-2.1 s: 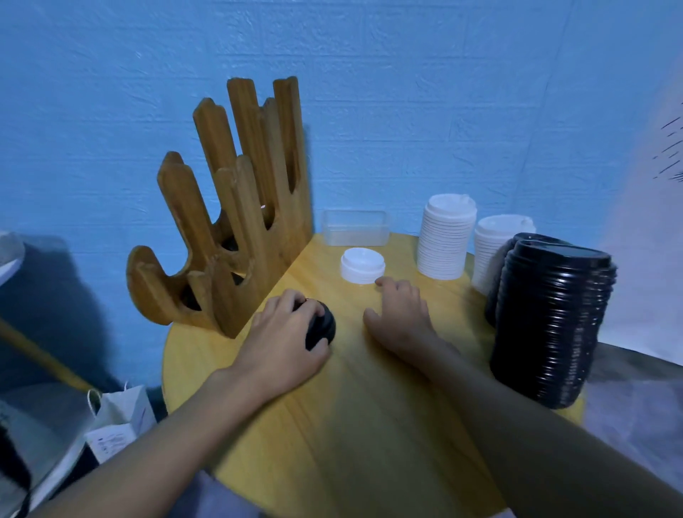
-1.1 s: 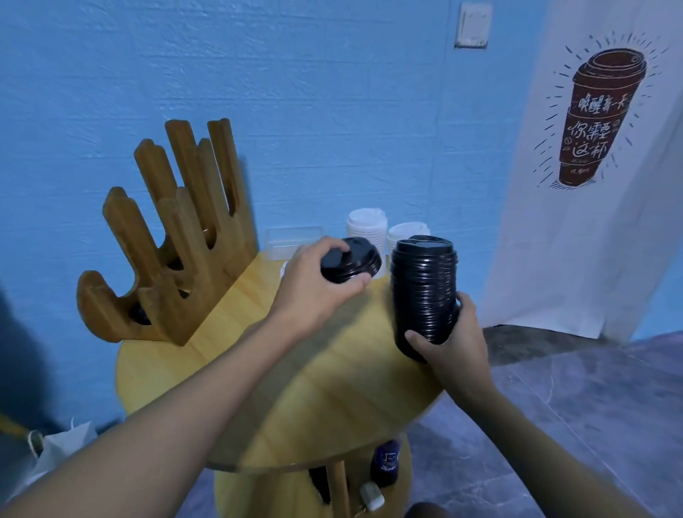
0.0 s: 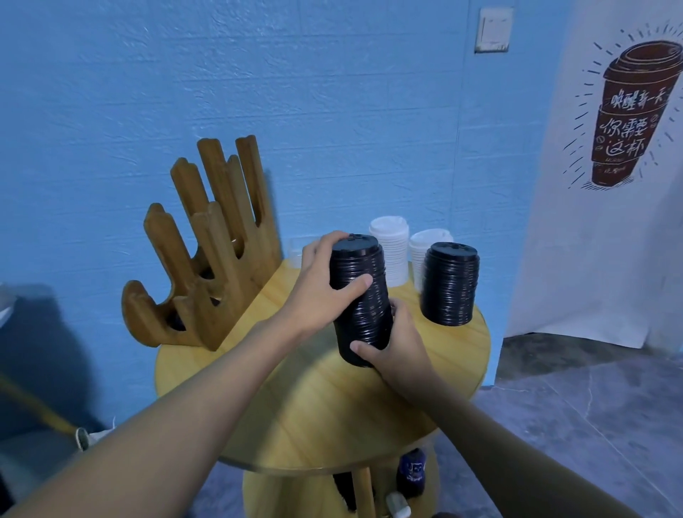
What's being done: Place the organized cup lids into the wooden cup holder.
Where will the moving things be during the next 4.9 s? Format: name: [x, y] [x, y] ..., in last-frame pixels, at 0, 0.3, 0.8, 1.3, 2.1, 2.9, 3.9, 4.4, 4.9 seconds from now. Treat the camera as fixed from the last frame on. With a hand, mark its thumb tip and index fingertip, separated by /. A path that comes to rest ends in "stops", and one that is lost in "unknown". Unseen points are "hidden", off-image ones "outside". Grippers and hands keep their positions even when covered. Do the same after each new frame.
short stack of black lids: [355, 249] [354, 247] [353, 242] [357, 241] [318, 191] [163, 219] [177, 279] [182, 288] [183, 288]
left hand: [367, 278]/[351, 235] [352, 274]/[325, 240] [331, 230]/[339, 252] [344, 238]/[342, 239] [301, 183]/[300, 188] [136, 218]/[147, 215] [165, 275]/[175, 265] [168, 285]/[174, 277] [191, 226]/[192, 219]
right hand: [351, 345]/[378, 300] [360, 334]/[388, 295] [373, 227]/[368, 263] [367, 238]/[378, 255] [332, 186]/[344, 203] [174, 217]/[192, 225] [185, 268]/[206, 277] [193, 280]/[215, 283] [234, 246]/[253, 246]

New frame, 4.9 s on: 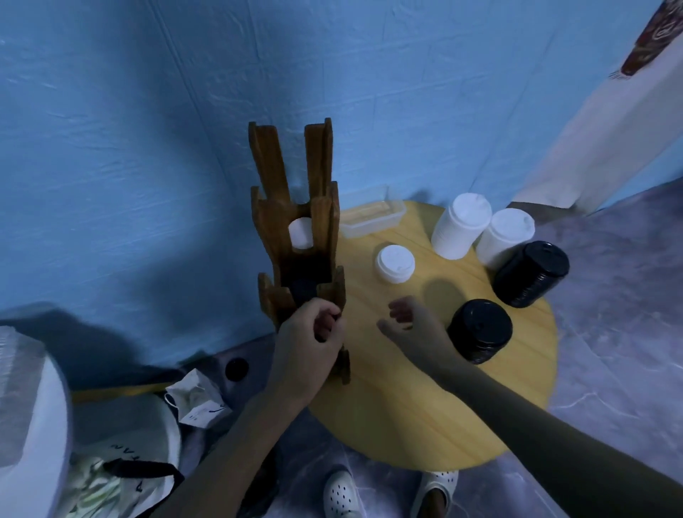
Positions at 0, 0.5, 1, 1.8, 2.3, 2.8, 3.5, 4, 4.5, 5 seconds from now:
tall stack of black lids: [480, 330] [478, 330] [475, 327] [477, 285] [346, 223] [293, 235] [299, 258] [299, 260] [301, 265] [302, 268]
left hand: [342, 320]/[341, 314] [482, 317]/[453, 296] [489, 318]/[460, 309] [482, 281]/[467, 264] [330, 222]/[320, 192] [270, 228]/[273, 220] [276, 248]/[279, 249] [272, 253]/[276, 255] [275, 257]/[279, 256] [280, 268]/[280, 264]
right hand: [378, 317]/[387, 304] [495, 319]/[511, 310] [495, 319]/[493, 319] [503, 288]/[493, 281] [388, 224]/[372, 221] [311, 236]/[316, 229] [318, 260]/[321, 253] [314, 262]/[316, 257] [318, 266]/[321, 257] [322, 265]/[324, 256]

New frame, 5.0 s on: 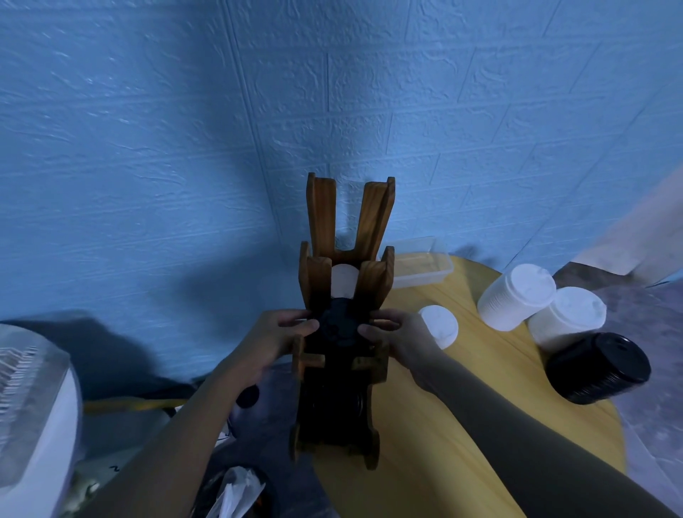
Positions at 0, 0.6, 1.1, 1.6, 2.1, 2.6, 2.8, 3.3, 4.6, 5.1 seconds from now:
medium stack of black lids: [597, 367] [597, 367] [599, 368] [570, 372] [506, 380] [515, 375] [517, 377] [526, 372] [346, 315] [340, 321]
left hand: [317, 324]/[316, 316] [361, 315]/[358, 295] [616, 361]/[598, 342] [600, 365]/[576, 347] [524, 370]/[498, 365] [528, 366]/[506, 358] [523, 369]/[509, 360] [528, 364]/[510, 353] [329, 316]/[316, 294] [319, 318]/[316, 302]
right hand: [363, 329]/[365, 316] [405, 325]/[410, 310] [643, 345]/[645, 339] [615, 367]/[612, 366] [544, 373]/[531, 377] [546, 369]/[537, 372] [548, 370]/[539, 373] [556, 362]/[545, 363] [365, 312]/[368, 304] [356, 316]/[359, 300]

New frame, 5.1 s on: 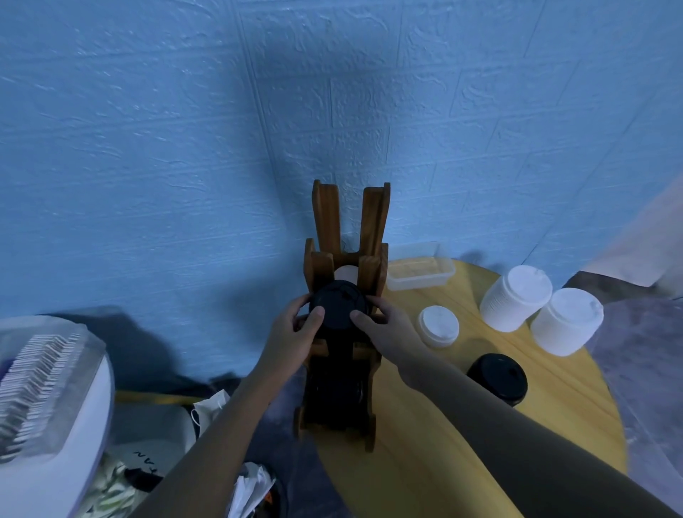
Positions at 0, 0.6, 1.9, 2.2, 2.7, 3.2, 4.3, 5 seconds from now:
medium stack of black lids: [339, 309] [345, 310] [492, 332] [399, 294] [336, 295] [337, 299] stops
short stack of white lids: [438, 326] [438, 326] [438, 326] [438, 326] [438, 326] [438, 326] [439, 325] [461, 253]
left hand: [322, 307]/[320, 293] [395, 321]/[382, 298] [477, 341]/[453, 309] [388, 312]/[362, 267] [327, 306]/[310, 277] [327, 309]/[311, 282] [442, 326]/[419, 311] [464, 259]/[439, 235]
right hand: [354, 305]/[358, 293] [423, 334]/[429, 321] [507, 336]/[506, 313] [425, 299]/[422, 270] [356, 298]/[357, 281] [352, 303]/[358, 287] [461, 321]/[464, 312] [487, 258]/[487, 246]

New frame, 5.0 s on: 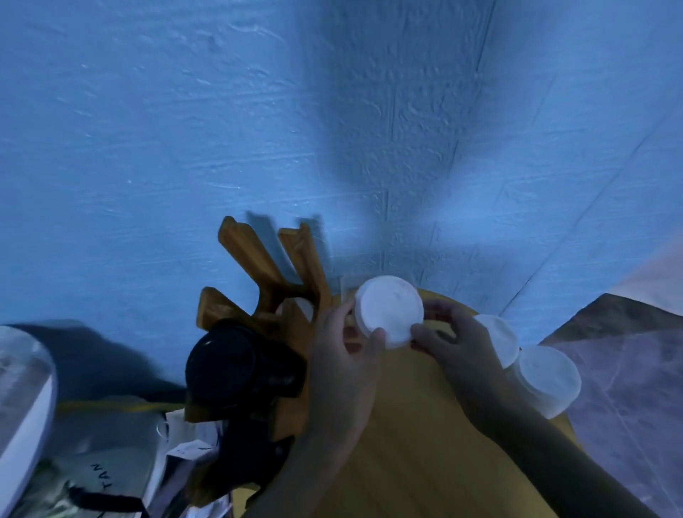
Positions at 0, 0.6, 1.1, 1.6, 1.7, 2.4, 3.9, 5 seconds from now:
short stack of white lids: [388, 311] [240, 252] [324, 249] [503, 311] [499, 320] [472, 333] [250, 243] [279, 301]
tall stack of white lids: [494, 340] [494, 340] [494, 340] [494, 340] [494, 340] [469, 357] [416, 358] [416, 358]
left hand: [378, 325]/[355, 292] [215, 259]/[213, 237] [302, 251]/[296, 223] [490, 314]/[479, 297] [485, 325]/[471, 309] [470, 341]/[453, 318] [207, 239]/[227, 218] [260, 295]/[266, 286]
right hand: [412, 323]/[417, 306] [272, 264]/[276, 260] [355, 265]/[356, 263] [520, 307]/[528, 313] [511, 315]/[524, 319] [487, 328]/[488, 323] [273, 250]/[295, 242] [288, 303]/[298, 301]

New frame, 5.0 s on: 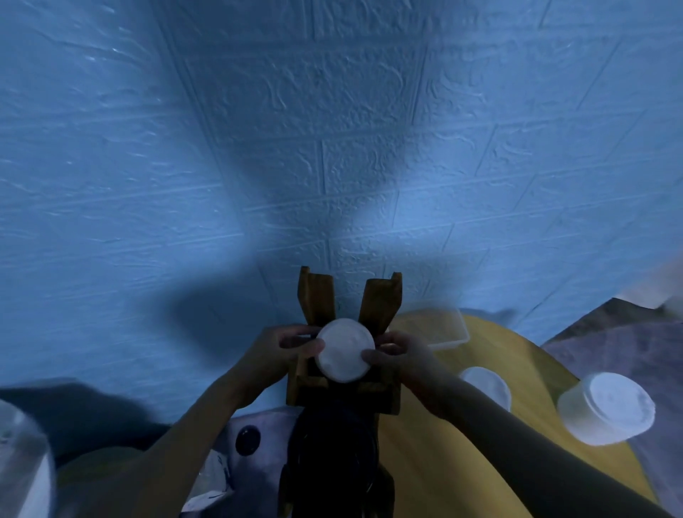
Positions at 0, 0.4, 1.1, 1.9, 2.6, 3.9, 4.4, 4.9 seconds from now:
tall stack of white lids: [485, 390] [485, 390] [485, 390] [489, 415] [480, 426] [342, 338] [342, 342] [343, 348]
left hand: [326, 347]/[324, 332] [318, 346]/[324, 337] [325, 323]/[321, 317] [504, 416]/[468, 387] [481, 428]/[458, 413] [326, 338]/[320, 312] [317, 336]/[320, 329] [324, 340]/[323, 333]
right hand: [361, 354]/[368, 349] [359, 351]/[364, 348] [391, 359]/[401, 341] [499, 423]/[501, 420] [500, 435]/[498, 413] [354, 338]/[371, 324] [355, 344]/[365, 332] [358, 352]/[365, 340]

